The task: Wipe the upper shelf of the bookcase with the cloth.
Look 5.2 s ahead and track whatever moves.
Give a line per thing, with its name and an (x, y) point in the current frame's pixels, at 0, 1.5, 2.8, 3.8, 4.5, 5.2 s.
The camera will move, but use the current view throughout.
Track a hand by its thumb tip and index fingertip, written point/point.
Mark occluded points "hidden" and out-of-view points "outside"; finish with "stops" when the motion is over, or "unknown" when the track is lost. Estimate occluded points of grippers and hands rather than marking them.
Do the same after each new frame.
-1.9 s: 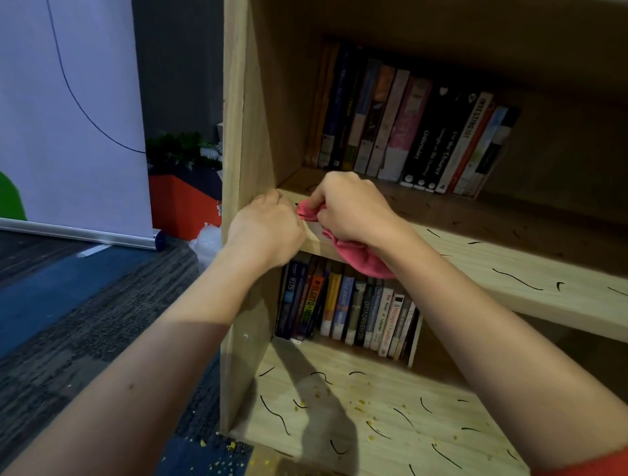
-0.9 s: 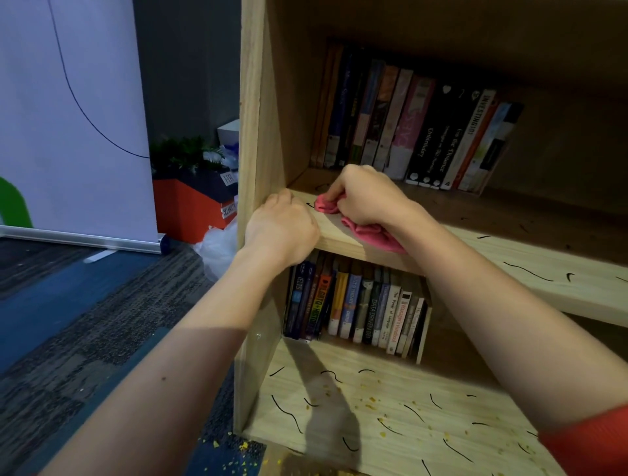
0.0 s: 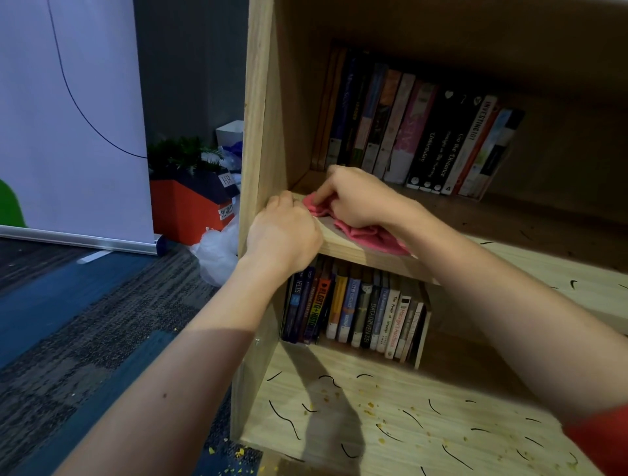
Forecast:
pink cloth: (361, 235) (361, 221) (304, 215) (302, 212) (302, 205) (309, 203)
left hand: (305, 215)/(295, 204) (325, 170)/(310, 175) (325, 187)/(315, 187) (321, 186)/(317, 183) (330, 182)/(326, 178) (335, 181)/(340, 183)
right hand: (334, 199)/(304, 200) (377, 186)/(355, 184) (340, 210)/(371, 222) (341, 210)/(377, 214) (341, 209)/(360, 211) (339, 209)/(363, 213)

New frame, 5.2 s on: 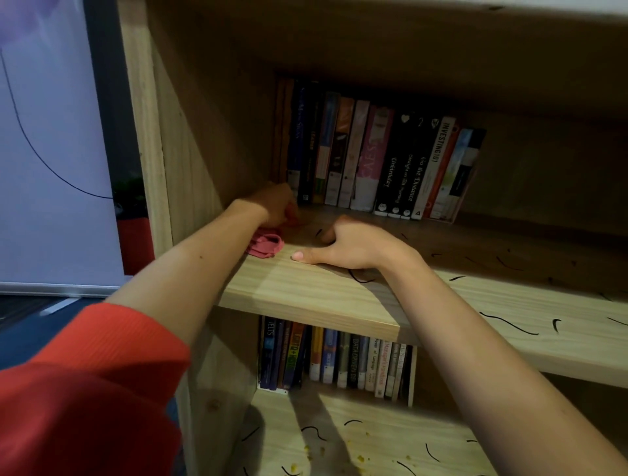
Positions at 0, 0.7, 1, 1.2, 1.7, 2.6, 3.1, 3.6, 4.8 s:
pink cloth: (265, 242) (262, 243) (269, 241) (262, 247) (264, 262) (286, 246) (281, 247) (280, 245) (285, 242)
left hand: (291, 217)/(299, 218) (291, 223)/(296, 219) (298, 223)/(309, 221) (285, 222)/(283, 209) (282, 231)/(280, 229) (321, 232)/(330, 227) (316, 229)/(328, 227) (311, 224)/(328, 224) (320, 221)/(331, 222)
right hand: (289, 253)/(320, 253) (292, 253)/(318, 239) (292, 252)/(319, 244) (294, 251)/(314, 242) (305, 251)/(325, 252) (306, 254)/(329, 242) (310, 253)/(336, 237) (311, 252)/(341, 245) (308, 254)/(339, 251)

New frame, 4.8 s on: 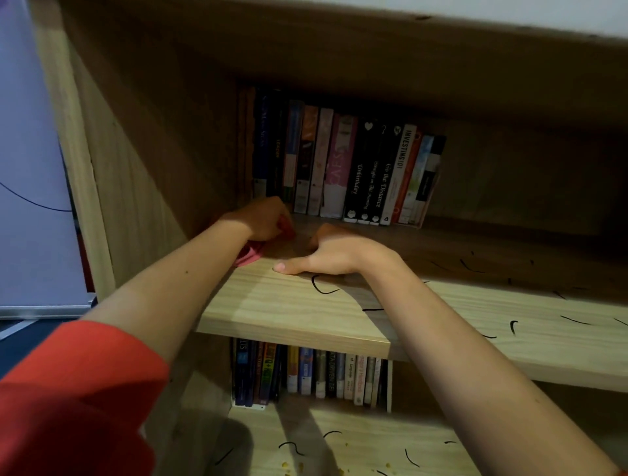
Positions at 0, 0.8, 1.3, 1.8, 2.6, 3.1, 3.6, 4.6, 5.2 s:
pink cloth: (250, 253) (235, 253) (235, 259) (265, 258) (261, 262) (244, 280) (264, 284) (240, 290) (257, 294)
left hand: (286, 231)/(298, 231) (269, 238)/(285, 233) (251, 225)/(250, 223) (295, 234)/(297, 234) (298, 239)/(312, 237) (280, 265)/(303, 258) (298, 265)/(317, 259) (300, 278)/(326, 276) (306, 279)/(326, 271)
right hand: (270, 266)/(305, 261) (273, 265)/(305, 244) (274, 266)/(304, 248) (297, 251)/(324, 248) (294, 260)/(318, 252) (322, 270)/(329, 262) (303, 313)/(336, 289) (312, 318)/(337, 284) (309, 315)/(334, 284)

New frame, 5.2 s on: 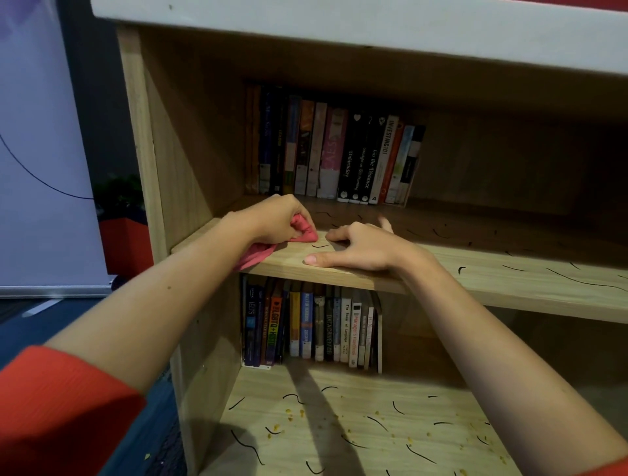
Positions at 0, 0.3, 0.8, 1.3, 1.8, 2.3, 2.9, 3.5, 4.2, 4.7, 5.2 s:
pink cloth: (265, 249) (259, 255) (258, 257) (258, 252) (263, 249) (257, 251) (281, 269) (283, 273) (310, 269) (304, 266) (292, 263)
left hand: (302, 237)/(319, 232) (301, 235)/(316, 230) (302, 238)/(319, 232) (306, 246)/(330, 244) (310, 244)/(333, 244) (305, 247)/(331, 245) (326, 245)/(343, 238) (335, 250)/(353, 243) (360, 249)/(379, 245) (355, 251)/(381, 250) (341, 257)/(371, 256)
right hand: (304, 255)/(325, 243) (311, 257)/(336, 221) (310, 256)/(332, 240) (310, 258)/(332, 241) (311, 259)/(335, 248) (311, 256)/(336, 242) (364, 261)/(376, 231) (363, 263)/(384, 228) (379, 267)/(400, 245) (379, 267)/(396, 242) (379, 266)/(396, 242)

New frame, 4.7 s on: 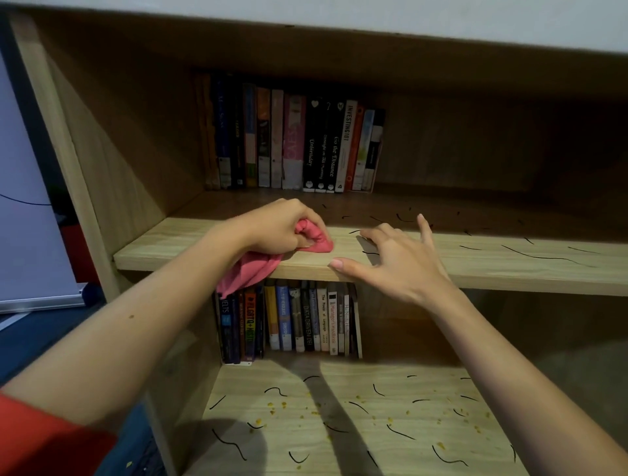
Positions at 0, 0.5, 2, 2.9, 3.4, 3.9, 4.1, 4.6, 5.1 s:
pink cloth: (260, 262) (245, 260) (357, 286) (356, 275) (373, 273) (362, 271) (368, 272) (338, 252) (424, 284)
left hand: (311, 243)/(337, 240) (297, 250)/(324, 247) (274, 225)/(298, 210) (270, 235)/(289, 230) (271, 234)/(289, 231) (272, 234)/(289, 231) (277, 238)/(290, 232) (280, 237)/(290, 234) (372, 256)/(346, 232)
right hand: (331, 258)/(355, 230) (331, 257)/(355, 230) (327, 242)/(302, 232) (317, 232)/(289, 239) (335, 228)/(307, 237) (326, 228)/(292, 236) (327, 231)/(296, 238) (329, 245)/(306, 231) (406, 233)/(387, 229)

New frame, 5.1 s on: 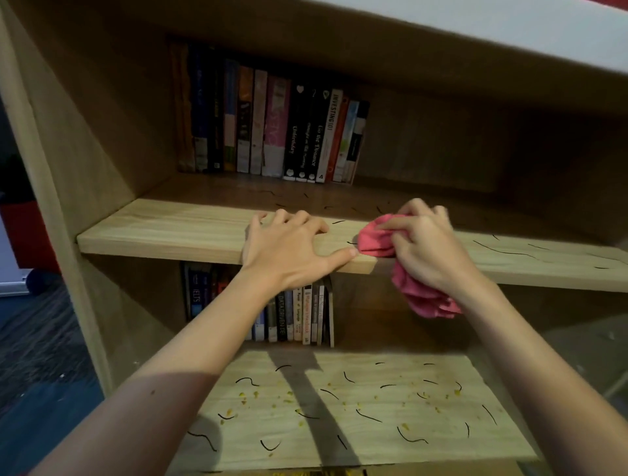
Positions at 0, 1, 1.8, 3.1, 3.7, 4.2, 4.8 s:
pink cloth: (404, 275) (412, 271) (403, 271) (482, 275) (458, 269) (456, 283) (460, 299)
left hand: (357, 247)/(330, 222) (351, 248)/(335, 224) (352, 249)/(336, 224) (389, 253)/(365, 221) (399, 250)/(373, 235) stops
right hand: (390, 225)/(371, 221) (360, 235)/(342, 238) (364, 230)/(342, 231) (451, 223)/(431, 218) (414, 230)/(396, 234) (413, 242)/(396, 247) (421, 248)/(398, 248)

